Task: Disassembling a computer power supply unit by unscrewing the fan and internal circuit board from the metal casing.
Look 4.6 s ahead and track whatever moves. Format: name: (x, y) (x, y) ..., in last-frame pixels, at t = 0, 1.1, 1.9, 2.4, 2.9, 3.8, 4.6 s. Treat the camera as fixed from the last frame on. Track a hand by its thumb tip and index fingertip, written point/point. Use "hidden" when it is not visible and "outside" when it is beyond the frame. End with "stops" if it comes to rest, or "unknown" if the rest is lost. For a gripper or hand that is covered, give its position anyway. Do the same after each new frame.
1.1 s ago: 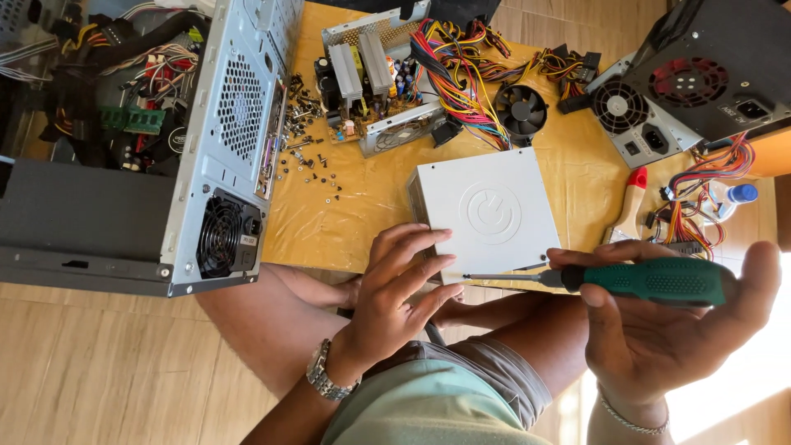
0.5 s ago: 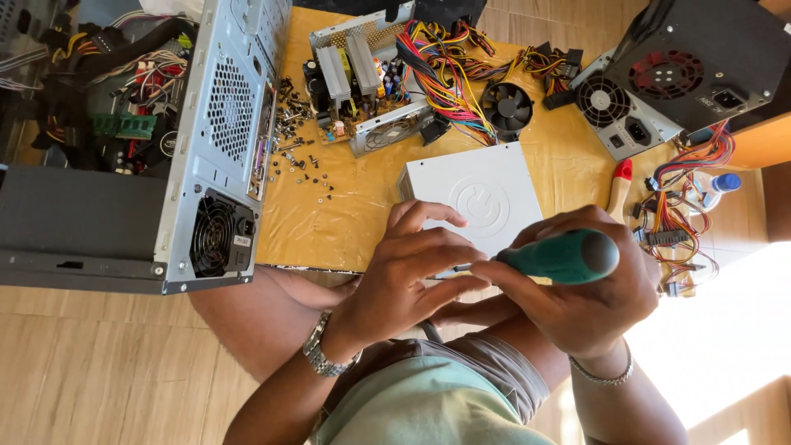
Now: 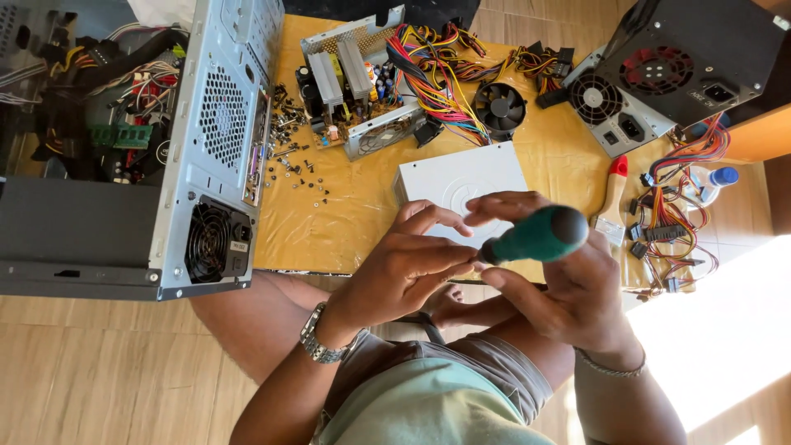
green-handled screwdriver: (517, 242) (527, 241) (539, 249) (531, 243) (521, 239) (524, 239) (506, 252)
left hand: (471, 272)/(480, 259) (468, 269)/(483, 263) (472, 271)/(486, 264) (475, 269)/(487, 263) (474, 269)/(485, 263) (466, 271)/(482, 263) (456, 276)/(468, 262)
right hand: (482, 278)/(495, 235) (478, 284)/(488, 243) (467, 275)/(494, 245) (487, 264)/(487, 253) (470, 272)/(495, 237) (532, 274)/(613, 157) (468, 275)/(521, 213)

